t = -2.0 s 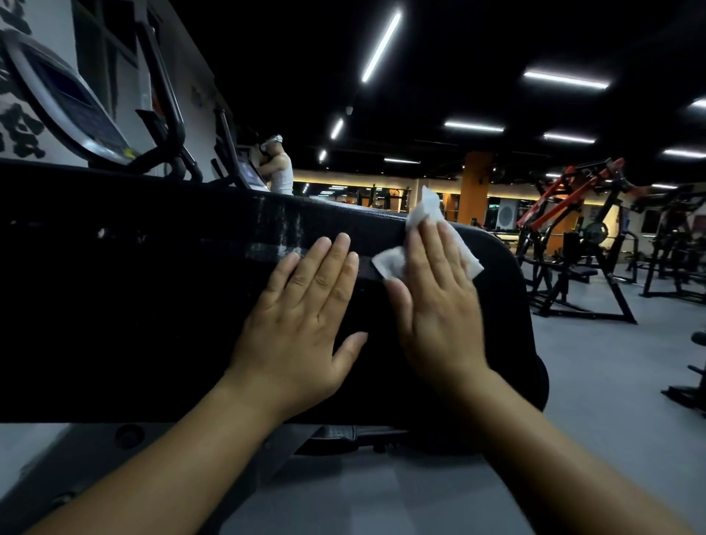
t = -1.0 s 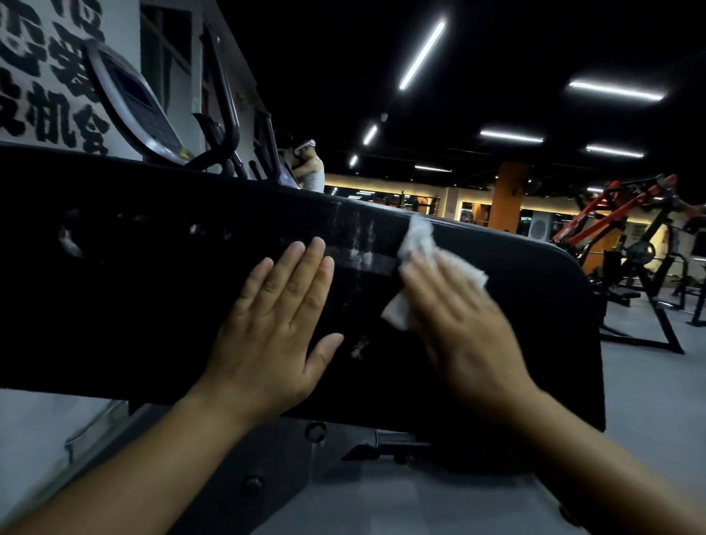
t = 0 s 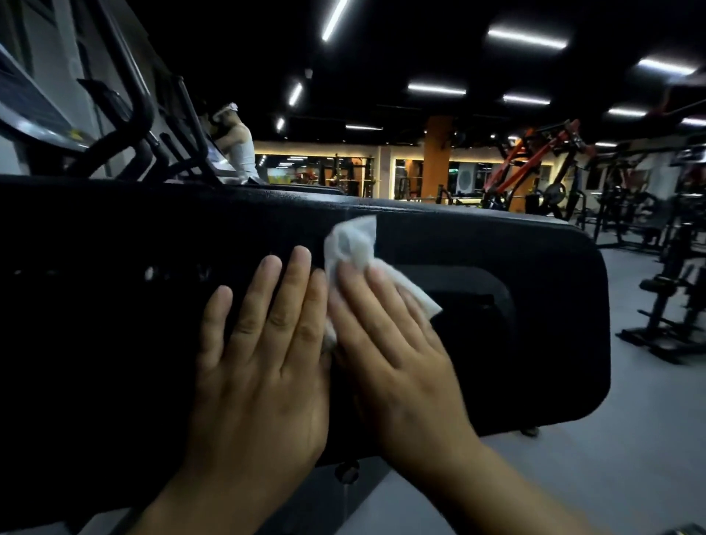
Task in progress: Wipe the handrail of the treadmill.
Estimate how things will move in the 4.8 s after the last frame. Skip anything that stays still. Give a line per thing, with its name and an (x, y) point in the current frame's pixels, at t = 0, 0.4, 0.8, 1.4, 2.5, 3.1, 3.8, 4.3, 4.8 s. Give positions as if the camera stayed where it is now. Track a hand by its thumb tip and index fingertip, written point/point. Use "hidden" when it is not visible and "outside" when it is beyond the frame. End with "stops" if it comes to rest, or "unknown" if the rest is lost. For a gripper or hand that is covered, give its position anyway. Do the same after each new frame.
white wipe: (364, 276) (370, 294) (387, 355) (497, 269) (346, 205) (364, 280) (325, 384) (315, 286) (219, 229)
left hand: (321, 341)/(309, 265) (312, 340)/(306, 266) (318, 348)/(301, 269) (358, 369)/(332, 300) (262, 380)/(233, 308) (235, 394)/(163, 319) (238, 441)/(171, 375) (238, 443)/(150, 379) (232, 446)/(105, 372)
right hand: (343, 338)/(339, 283) (358, 362)/(344, 309) (365, 429)/(367, 366) (455, 322)/(473, 261) (294, 283)/(306, 208) (360, 335)/(336, 275) (340, 449)/(299, 410) (297, 358)/(284, 286) (183, 320)/(186, 229)

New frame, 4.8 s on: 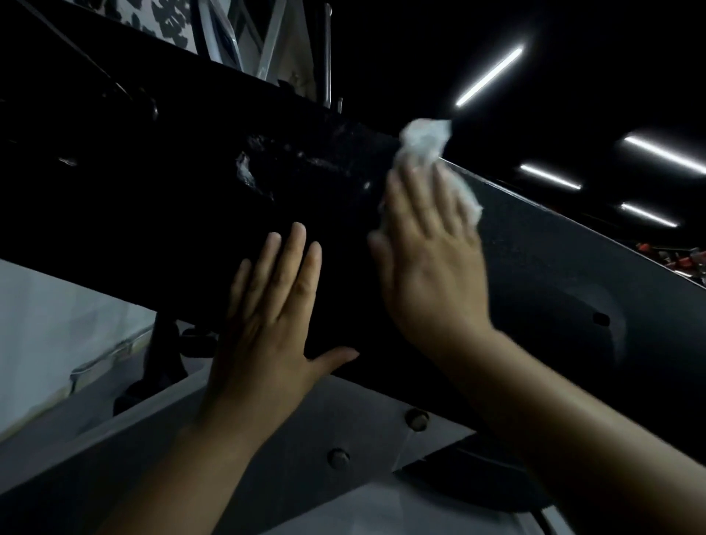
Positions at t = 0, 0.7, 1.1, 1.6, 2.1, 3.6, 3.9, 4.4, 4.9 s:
white wipe: (428, 172) (408, 141) (326, 117) (231, 198) (233, 257) (443, 381) (469, 369) (581, 394) (633, 379)
left hand: (356, 339)/(308, 242) (329, 329)/(279, 228) (294, 314)/(240, 214) (250, 309)/(190, 210) (231, 321)/(162, 222) (372, 365)/(367, 302) (416, 385)/(412, 321) (482, 393)/(491, 333) (559, 395)/(588, 346)
right hand: (377, 224)/(399, 168) (352, 186)/(382, 131) (271, 170)/(296, 109) (225, 277)/(218, 216) (250, 327)/(224, 271) (445, 433)/(424, 379) (453, 419)/(450, 368) (544, 428)/(566, 376) (575, 405)/(612, 366)

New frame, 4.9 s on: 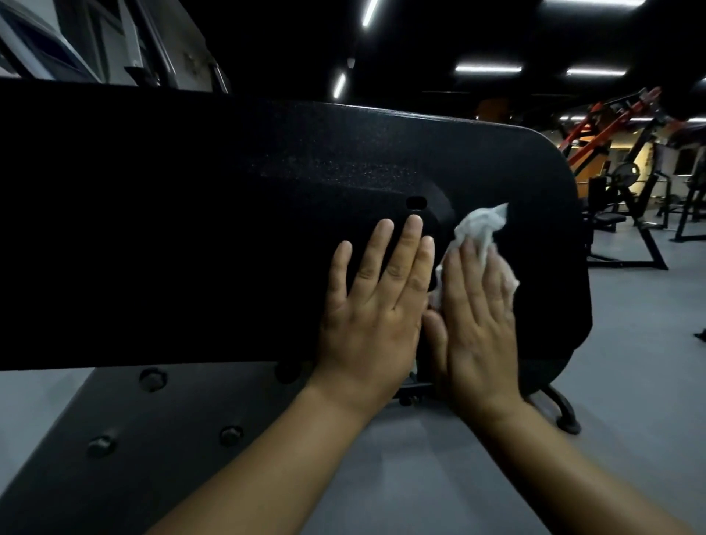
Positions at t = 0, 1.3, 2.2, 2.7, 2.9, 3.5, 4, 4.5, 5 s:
white wipe: (477, 252) (459, 156) (345, 84) (383, 85) (391, 119) (321, 89) (179, 76) outside outside
left hand: (418, 295)/(418, 235) (328, 214)/(306, 133) (288, 111)/(242, 116) (263, 151)/(232, 118) (239, 170)/(228, 106) (109, 101)/(142, 107) outside outside outside
right hand: (430, 299)/(458, 245) (429, 214)/(431, 154) (338, 69)/(344, 114) (359, 122)/(359, 96) (405, 171)/(368, 108) (284, 109)/(300, 100) (98, 63)/(166, 107) outside outside

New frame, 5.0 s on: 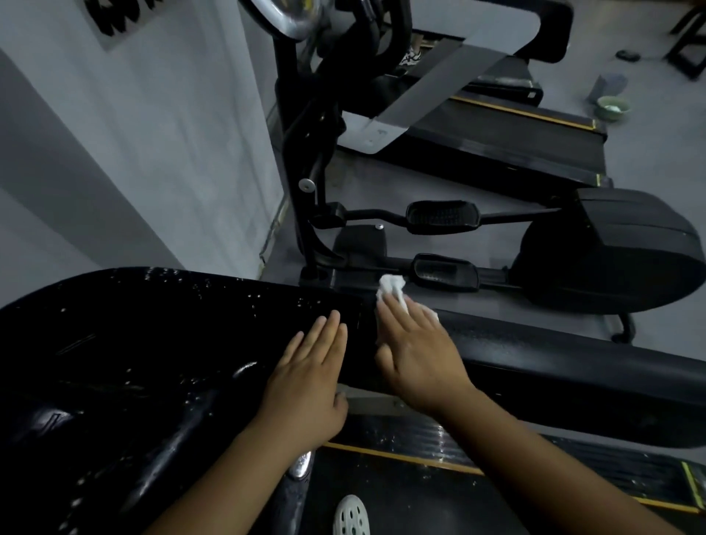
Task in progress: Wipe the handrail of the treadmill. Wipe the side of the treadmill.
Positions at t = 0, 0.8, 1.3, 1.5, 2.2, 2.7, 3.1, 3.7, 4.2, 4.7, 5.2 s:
white wipe: (398, 298) (320, 277) (414, 312) (460, 308) (648, 359) outside outside outside outside outside outside
left hand: (347, 377)/(343, 309) (282, 363)/(288, 294) (362, 379)/(365, 310) (412, 381)/(415, 311) (612, 430)/(624, 359) outside outside outside outside outside outside
right hand: (382, 343)/(382, 297) (297, 320)/(306, 282) (399, 364)/(397, 323) (432, 334)/(439, 306) (636, 409)/(636, 364) outside outside outside outside outside outside

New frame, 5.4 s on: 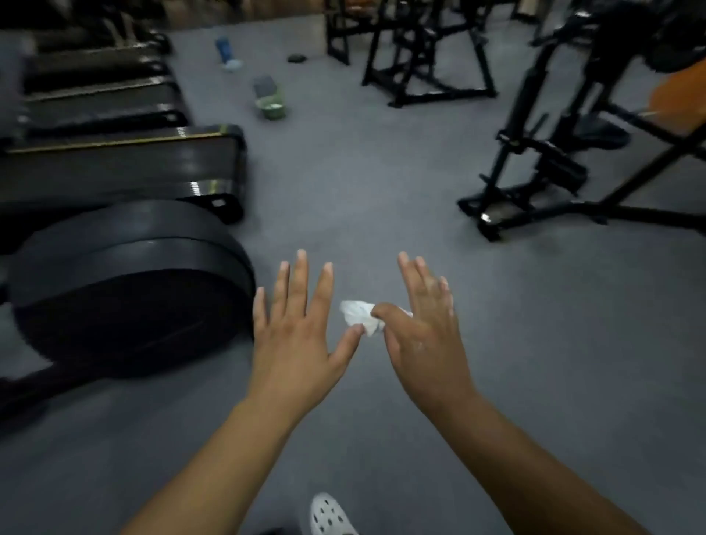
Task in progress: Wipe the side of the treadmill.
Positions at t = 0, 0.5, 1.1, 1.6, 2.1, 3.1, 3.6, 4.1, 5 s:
white wipe: (363, 315) (57, 250) outside outside hidden hidden hidden hidden hidden
left hand: (357, 323)/(324, 264) (36, 251)/outside outside unknown
right hand: (390, 320)/(378, 318) (90, 240)/(79, 245) outside outside unknown

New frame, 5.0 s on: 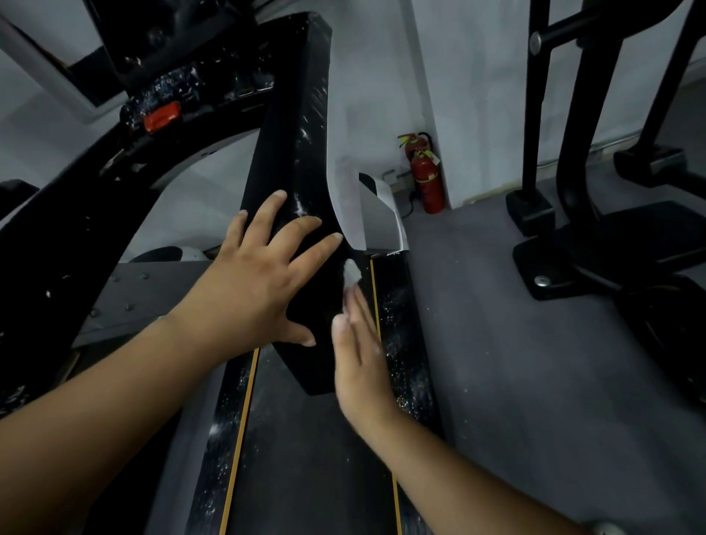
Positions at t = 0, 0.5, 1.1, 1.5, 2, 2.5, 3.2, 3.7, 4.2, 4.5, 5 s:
white wipe: (351, 278) (339, 338) (346, 251) (334, 219) (310, 230) (310, 171) (301, 117) (304, 120) (314, 93) (318, 89) (305, 51)
left hand: (302, 348)/(324, 235) (302, 348)/(325, 234) (311, 347)/(321, 210) (318, 330)/(282, 195) (319, 315)/(270, 178) (317, 287)/(281, 163) (323, 206)/(284, 132) (339, 157)/(285, 113) (344, 132)/(289, 95) (337, 102)/(296, 74) (330, 71)/(302, 50)
right hand: (338, 316)/(347, 283) (322, 385)/(340, 332) (327, 283)/(343, 248) (318, 249)/(329, 224) (303, 276)/(307, 231) (301, 201)/(311, 180) (305, 144)/(305, 131) (313, 152)/(300, 131) (322, 116)/(311, 99) (327, 108)/(317, 96) (315, 70)/(304, 66)

